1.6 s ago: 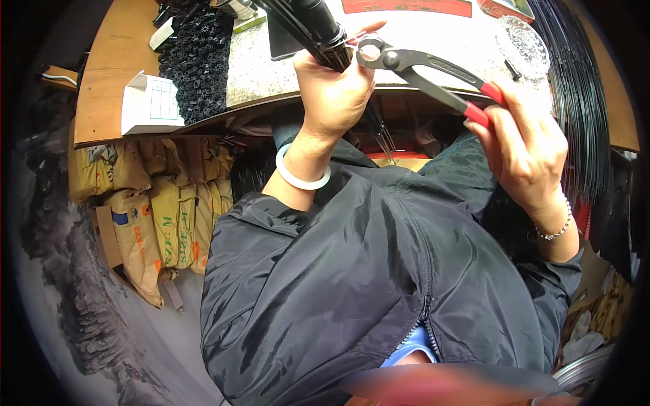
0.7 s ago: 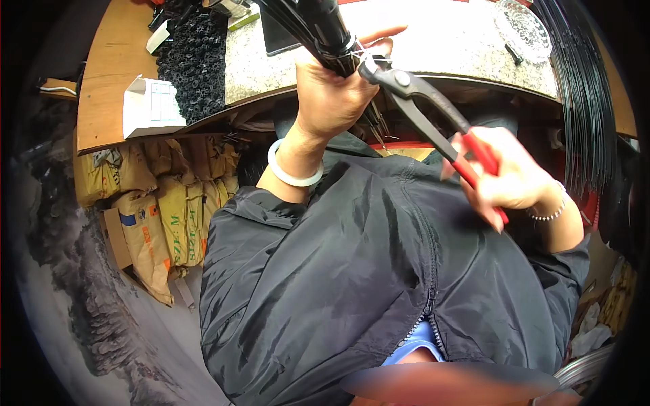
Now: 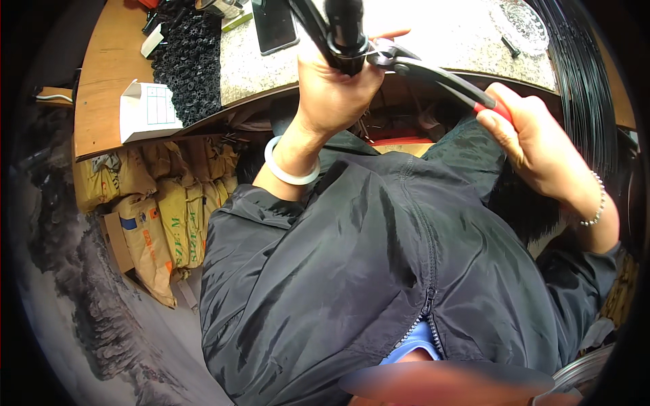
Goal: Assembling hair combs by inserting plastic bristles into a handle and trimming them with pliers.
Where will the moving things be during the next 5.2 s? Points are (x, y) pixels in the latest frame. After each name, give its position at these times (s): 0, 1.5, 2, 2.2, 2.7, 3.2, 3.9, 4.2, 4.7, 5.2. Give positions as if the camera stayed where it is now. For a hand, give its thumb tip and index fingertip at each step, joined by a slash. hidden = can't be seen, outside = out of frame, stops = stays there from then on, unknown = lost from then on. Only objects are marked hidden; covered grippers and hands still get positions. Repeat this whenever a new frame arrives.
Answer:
red-handled pliers: (442, 79) (450, 41) (441, 44) (440, 48) (436, 88) (430, 106) (430, 86) (437, 88) (495, 4) outside
bundle of black ribs on a hub: (345, 56) (314, 36) (331, 36) (332, 38) (338, 55) (338, 50) (351, 50) (370, 52) (328, 50) (332, 48)
left hand: (383, 53)/(389, 55) (354, 18)/outside (371, 28)/(374, 5) (371, 31)/(377, 13) (373, 51)/(388, 14) (371, 50)/(391, 16) (381, 57)/(396, 32) (402, 54)/(409, 34) (386, 40)/(388, 14) (388, 40)/(395, 19)
right hand: (481, 117)/(490, 119) (474, 89)/(478, 59) (485, 84)/(494, 65) (486, 89)/(497, 76) (473, 137)/(462, 98) (461, 203)/(440, 154) (457, 130)/(436, 80) (447, 125)/(443, 126) (509, 20)/(520, 20) (529, 21)/(528, 13)

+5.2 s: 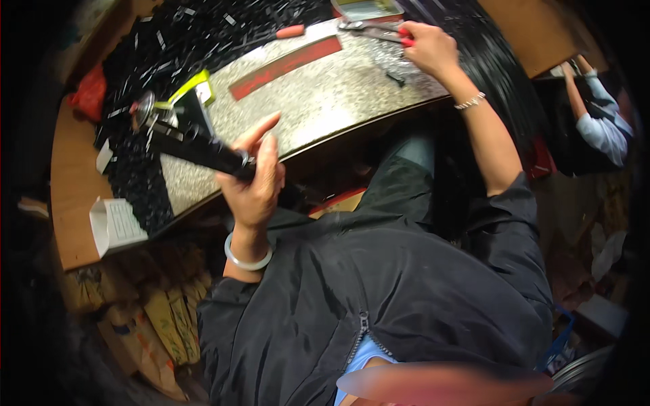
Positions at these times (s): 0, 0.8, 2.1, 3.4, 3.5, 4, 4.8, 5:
red-handled pliers: (378, 32) (315, 190) (297, 241) (297, 158) (294, 159) (282, 174) (272, 158) (267, 167)
bundle of black ribs on a hub: (234, 163) (254, 163) (250, 165) (242, 149) (243, 149) (240, 148) (214, 153) (220, 158)
left hand: (273, 140)/(274, 116) (290, 148)/(287, 126) (285, 155)/(283, 122) (263, 147)/(266, 107) (263, 149)/(269, 108) (266, 143)/(268, 122) (247, 146)/(230, 99) (254, 154)/(230, 99)
right hand: (407, 40)/(405, 32) (300, 153)/(297, 137) (272, 177)/(267, 166) (351, 172)/(336, 158) (349, 173)/(340, 160) (332, 174)/(322, 170) (336, 163)/(324, 133) (334, 167)/(318, 131)

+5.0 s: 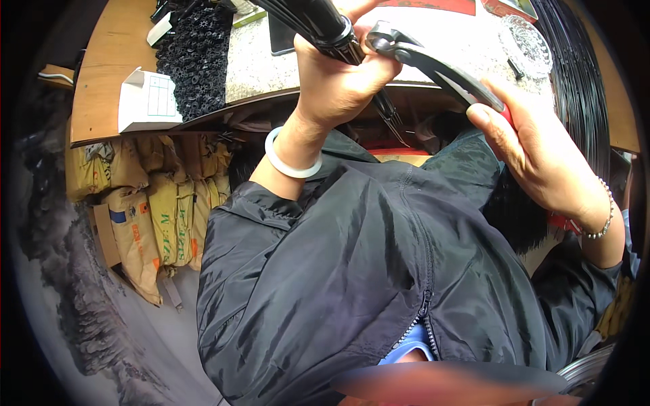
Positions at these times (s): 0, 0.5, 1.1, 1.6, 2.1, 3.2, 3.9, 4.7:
red-handled pliers: (442, 72) (451, 93) (453, 96) (430, 57) (423, 52) stops
bundle of black ribs on a hub: (340, 44) (352, 49) (357, 51) (323, 60) (272, 73) (302, 71) (293, 75) (299, 72)
screwdriver with orange and black handle: hidden hidden hidden hidden hidden (397, 71) (383, 86) (395, 84)
left hand: (390, 57)/outside (384, 30)/outside (385, 58)/(379, 29) (372, 47)/(363, 15) (327, 46)/(313, 16) (344, 50)/(334, 16) (352, 45)/(342, 22) (351, 43)/(355, 19)
right hand: (478, 116)/(468, 73) (478, 131)/(456, 105) (476, 137)/(454, 109) (450, 81)/(447, 56) outside (449, 109)/(448, 81) (438, 120)/(437, 88) (433, 113)/(437, 89)

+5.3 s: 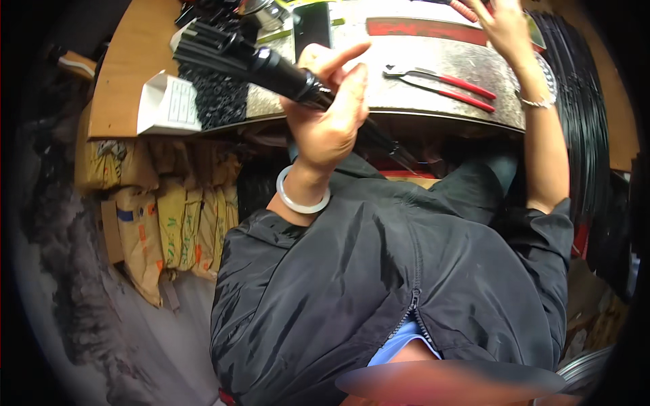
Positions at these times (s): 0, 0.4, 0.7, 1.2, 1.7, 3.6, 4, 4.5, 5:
red-handled pliers: (439, 85) (428, 78) (449, 94) (436, 131) (429, 136) (438, 164) (441, 139) (448, 138) (444, 69)
bundle of black ribs on a hub: (313, 91) (329, 93) (331, 94) (348, 93) (346, 96) (358, 109) (349, 95) (362, 96) (276, 83)
screwdriver with orange and black handle: (428, 41) (425, 0) stops
left hand: (362, 74)/(361, 52) (377, 82)/(374, 47) (384, 82)/(378, 48) (381, 96)/(389, 55) (390, 87)/(395, 66) (407, 106)/(409, 79) (398, 96)/(399, 68) (389, 108)/(411, 75) (319, 57)/(315, 33)
right hand: outside (449, 93)/(452, 82) (478, 127)/(467, 134) (482, 164)/(488, 166) (469, 176)/(479, 177) (486, 174)/(475, 196) (482, 165)/(475, 173) (487, 177)/(496, 180) (468, 97)/(469, 83)

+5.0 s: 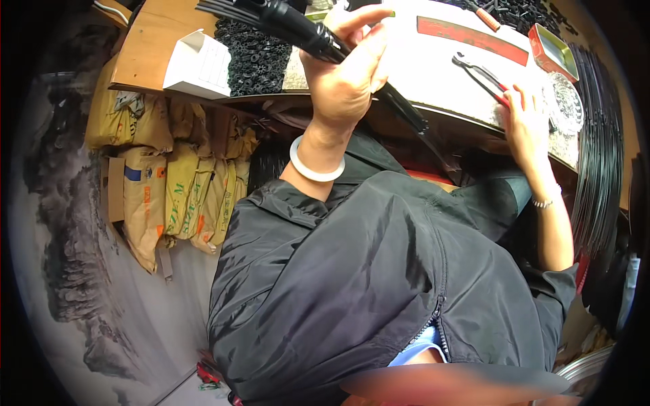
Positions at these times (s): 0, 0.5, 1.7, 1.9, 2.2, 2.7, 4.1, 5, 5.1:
bundle of black ribs on a hub: (335, 53) (510, 206) (500, 135) (519, 110) (503, 105) (491, 111) (503, 118) (515, 123) (512, 131)
round black plastic cap: hidden hidden hidden hidden hidden (533, 35) (533, 68) (533, 60) (537, 63)
left hand: (383, 38)/(384, 15) (446, 125)/(475, 156) (280, 47)/(269, 43) (284, 50)/(273, 45) (297, 25)/(293, 13) (519, 27)/(528, 14) (525, 85)/(544, 59) (528, 77)/(530, 14) (528, 82)/(545, 41)
right hand: (503, 110)/(507, 98) (564, 293)/(555, 245) (516, 128)/(521, 115) (508, 115)/(515, 113) (496, 107)/(493, 91) (490, 100)/(481, 96) (501, 106)/(487, 96) (514, 105)/(501, 96) (510, 102)/(504, 100)

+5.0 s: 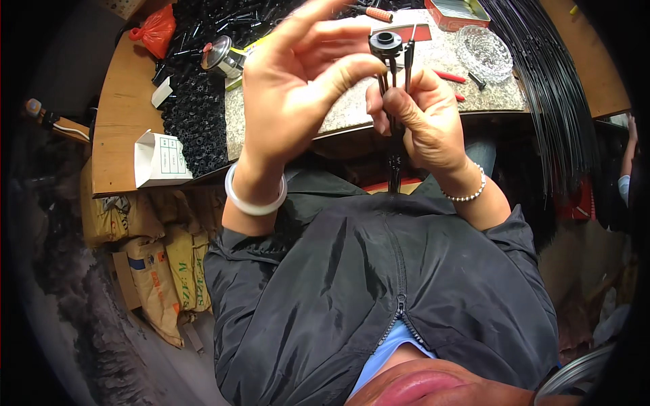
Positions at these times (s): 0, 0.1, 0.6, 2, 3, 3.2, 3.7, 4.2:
red-handled pliers: (445, 80) (445, 80) (445, 80) (445, 80) (394, 72) (405, 61) (388, 86) (386, 118)
bundle of black ribs on a hub: (395, 117) (392, 128) (383, 134) (349, 113) (306, 109) (304, 103) (307, 95) (313, 115)
round black plastic cap: (385, 43) (379, 46) (369, 61) (341, 98) (297, 92) (296, 86) (300, 79) (307, 97)
left hand: (377, 67)/outside (379, 73)/(377, 17) (374, 78)/(376, 37) (377, 82)/(393, 85) (319, 74)/(334, 63) (316, 70)/(330, 59) (319, 68)/(330, 55) (330, 81)/(345, 66)
right hand: (389, 99)/(381, 95) (384, 99)/(384, 98) (379, 104)/(377, 100) (365, 141)/(356, 107) (423, 82)/(428, 75) (430, 98)/(429, 82) (430, 114)/(426, 93) (425, 163)/(411, 121)

